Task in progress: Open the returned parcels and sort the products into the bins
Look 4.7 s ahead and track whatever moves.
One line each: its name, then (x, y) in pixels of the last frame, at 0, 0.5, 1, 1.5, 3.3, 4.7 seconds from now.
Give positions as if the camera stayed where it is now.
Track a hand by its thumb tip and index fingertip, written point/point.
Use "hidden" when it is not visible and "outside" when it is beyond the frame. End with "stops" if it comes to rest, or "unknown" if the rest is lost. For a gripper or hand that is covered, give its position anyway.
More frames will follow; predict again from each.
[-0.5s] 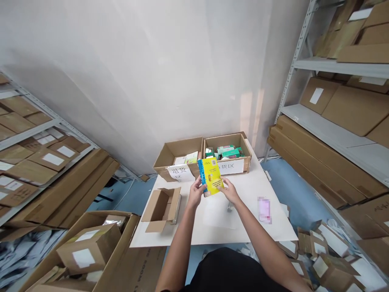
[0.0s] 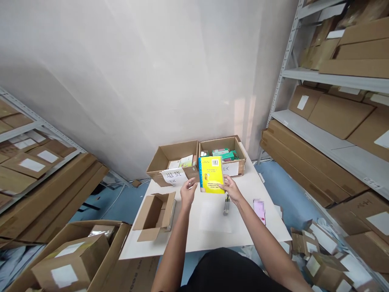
yellow and blue product box: (211, 174) (205, 176) (204, 186) (196, 159) (185, 160) (185, 160)
small open cardboard box: (156, 214) (156, 214) (156, 214) (156, 214) (156, 214) (176, 219)
translucent plastic wrapping bag: (215, 219) (215, 219) (215, 219) (215, 219) (227, 229) (170, 220)
left hand: (200, 184)/(197, 178) (199, 184)/(196, 175) (182, 193)/(183, 181) (168, 164)/(168, 159) (216, 239)/(218, 230) (171, 245)/(171, 239)
right hand: (218, 186)/(218, 176) (215, 182)/(219, 171) (203, 185)/(204, 178) (187, 159)/(192, 154) (237, 234)/(239, 228) (169, 227)/(169, 225)

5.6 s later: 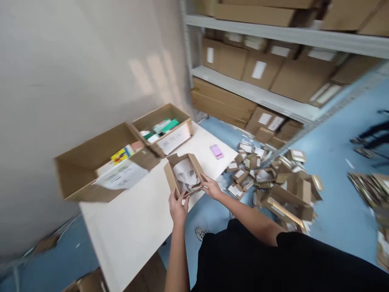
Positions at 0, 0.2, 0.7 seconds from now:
small open cardboard box: (185, 176) (217, 155) (305, 157)
translucent plastic wrapping bag: (185, 173) (219, 152) (305, 154)
left hand: (188, 196)/(187, 191) (217, 174)/(217, 172) (293, 168)/(299, 163)
right hand: (202, 188)/(201, 188) (230, 171)/(229, 170) (307, 178)/(308, 173)

